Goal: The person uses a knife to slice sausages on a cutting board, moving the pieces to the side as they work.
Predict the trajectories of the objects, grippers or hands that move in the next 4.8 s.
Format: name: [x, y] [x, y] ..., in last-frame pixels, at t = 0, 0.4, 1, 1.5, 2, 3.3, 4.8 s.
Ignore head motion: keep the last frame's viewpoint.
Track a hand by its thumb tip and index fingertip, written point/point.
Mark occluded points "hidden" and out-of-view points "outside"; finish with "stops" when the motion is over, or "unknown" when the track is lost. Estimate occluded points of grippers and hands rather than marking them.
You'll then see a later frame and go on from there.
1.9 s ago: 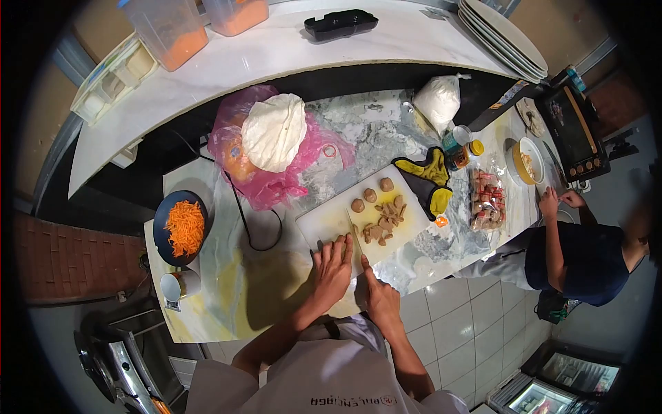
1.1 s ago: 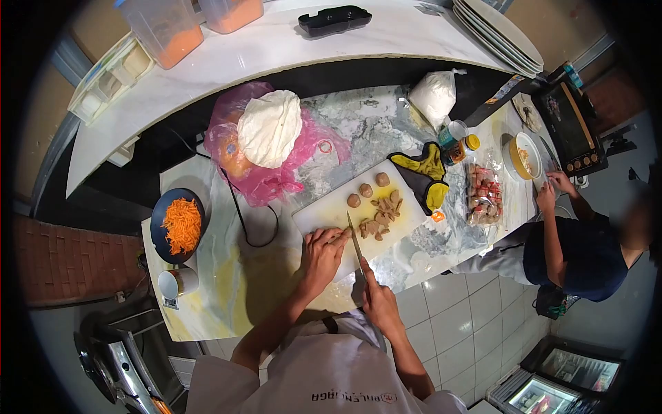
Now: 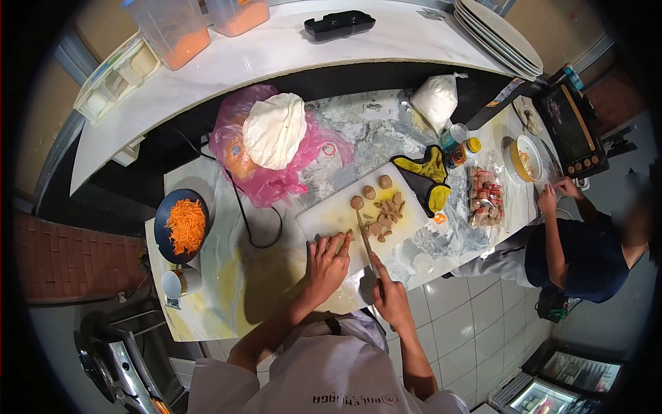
kitchen knife: [368, 248] [359, 251] [355, 251] [356, 251] [353, 250] [369, 248] [361, 262]
round brown sausage ball: [357, 202] [357, 202] [357, 202] [357, 202] [357, 202] [357, 202] [332, 224]
left hand: [345, 256]/[349, 235] [344, 257]/[347, 237] [340, 259]/[346, 238] [340, 259]/[346, 237] [342, 261]/[346, 238] [347, 241]/[346, 231] [342, 230]/[337, 217]
right hand: [378, 289]/[377, 254] [365, 298]/[369, 261] [364, 301]/[363, 263] [363, 307]/[363, 263] [361, 300]/[360, 264] [378, 285]/[378, 255] [371, 297]/[371, 268]

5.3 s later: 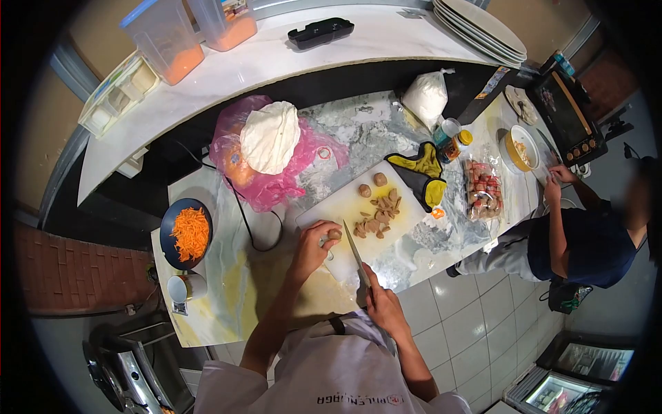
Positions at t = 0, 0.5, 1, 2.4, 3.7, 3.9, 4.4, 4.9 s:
kitchen knife: [358, 259] [353, 254] [351, 250] [347, 247] stops
right hand: [368, 298]/[368, 263] [367, 297]/[366, 262] [361, 293]/[363, 256] [357, 291]/[358, 255] stops

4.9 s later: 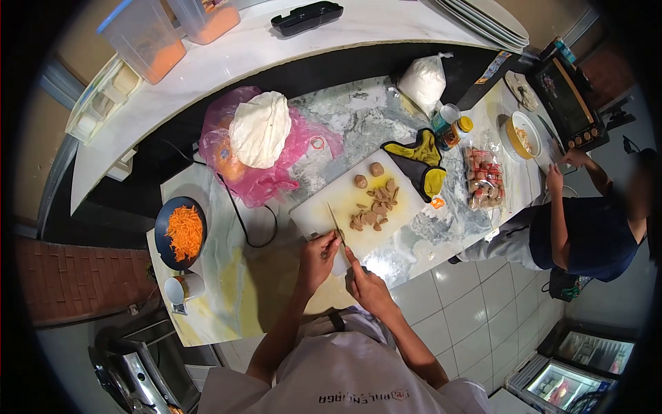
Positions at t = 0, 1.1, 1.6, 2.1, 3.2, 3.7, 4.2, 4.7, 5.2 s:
kitchen knife: [342, 238] [345, 249] [360, 245] [371, 253] [356, 252] stops
round brown sausage ball: [338, 235] [329, 234] [334, 226] [341, 219] [324, 214] [341, 240] stops
brown sausage half: hidden [346, 241] [346, 241] [344, 241] [340, 216] stops
left hand: [338, 242]/[336, 231] [326, 238]/[327, 231] [333, 223]/[337, 214] [348, 243]/[343, 226] [327, 222]/[326, 211] [341, 245]/[342, 238] [337, 260]/[341, 237] [338, 262]/[341, 237] [338, 265]/[339, 239]
right hand: [355, 283]/[351, 248] [357, 287]/[356, 253] [362, 278]/[366, 248] [372, 283]/[380, 254] [364, 287]/[369, 255] [370, 302]/[368, 267] [373, 308]/[367, 271] [375, 307]/[367, 271] [379, 300]/[366, 268]

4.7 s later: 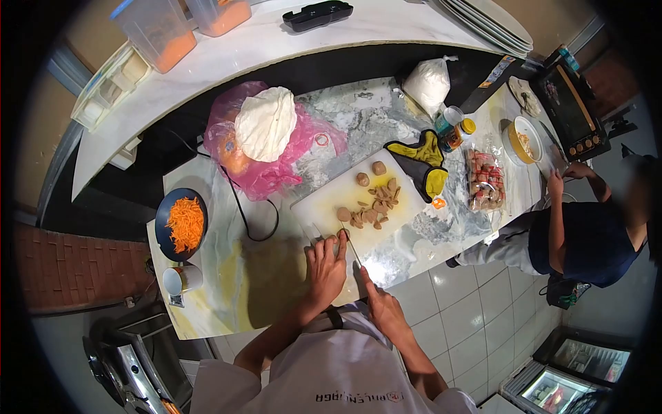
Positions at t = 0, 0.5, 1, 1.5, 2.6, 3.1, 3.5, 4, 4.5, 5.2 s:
right hand: [374, 305]/[367, 268] [378, 298]/[366, 265] [379, 292]/[363, 260] [386, 289]/[371, 256] [376, 280]/[380, 269] [378, 274]/[379, 301] [381, 273]/[381, 297] [373, 269]/[379, 293] stops

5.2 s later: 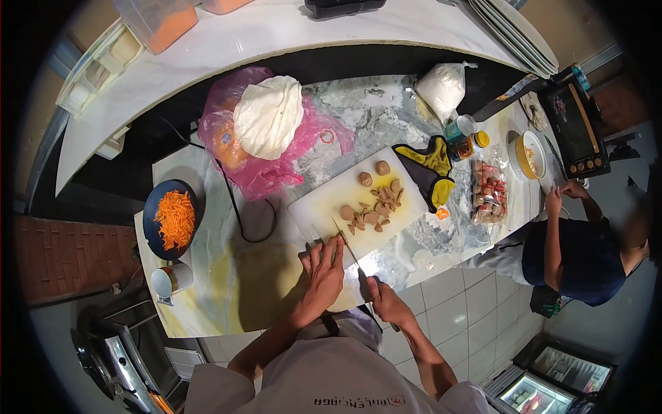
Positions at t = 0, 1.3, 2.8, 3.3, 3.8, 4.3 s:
kitchen knife: [355, 260] [365, 248] [360, 259] [359, 260] [357, 266] [357, 266]
right hand: [368, 276]/[375, 299] [376, 266]/[380, 284] [378, 277]/[377, 291] [377, 282]/[380, 300] [374, 288]/[380, 309] [372, 286]/[376, 305]

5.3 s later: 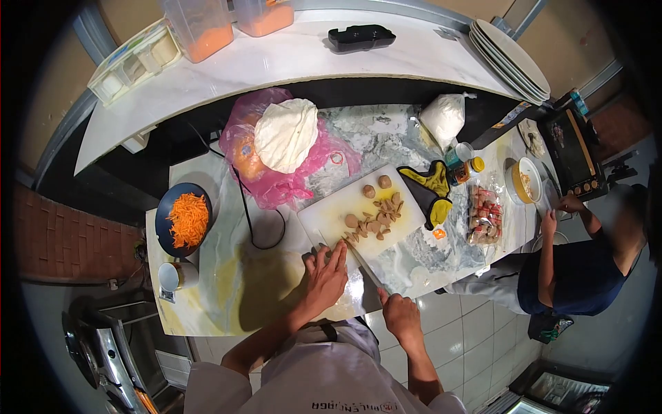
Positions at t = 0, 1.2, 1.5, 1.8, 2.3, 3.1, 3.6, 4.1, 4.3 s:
kitchen knife: [369, 272] [359, 279] [362, 275] [364, 270] [359, 266] [358, 265] [358, 266] stops
brown sausage half: [351, 220] [352, 219] [344, 219] [337, 232] [344, 236] stops
left hand: [344, 273]/[343, 247] [349, 224]/[354, 214] [345, 221]/[341, 212] [338, 234]/[334, 230] [345, 237]/[337, 236] [346, 242]/[347, 235] [346, 241]/[346, 234] stops
right hand: [381, 289]/[392, 309] [372, 299]/[373, 320] [376, 292]/[372, 304] [375, 287]/[370, 301] [370, 287]/[370, 314] [369, 285]/[369, 313] [368, 287]/[368, 314] [362, 285]/[361, 313] [362, 284]/[363, 307]

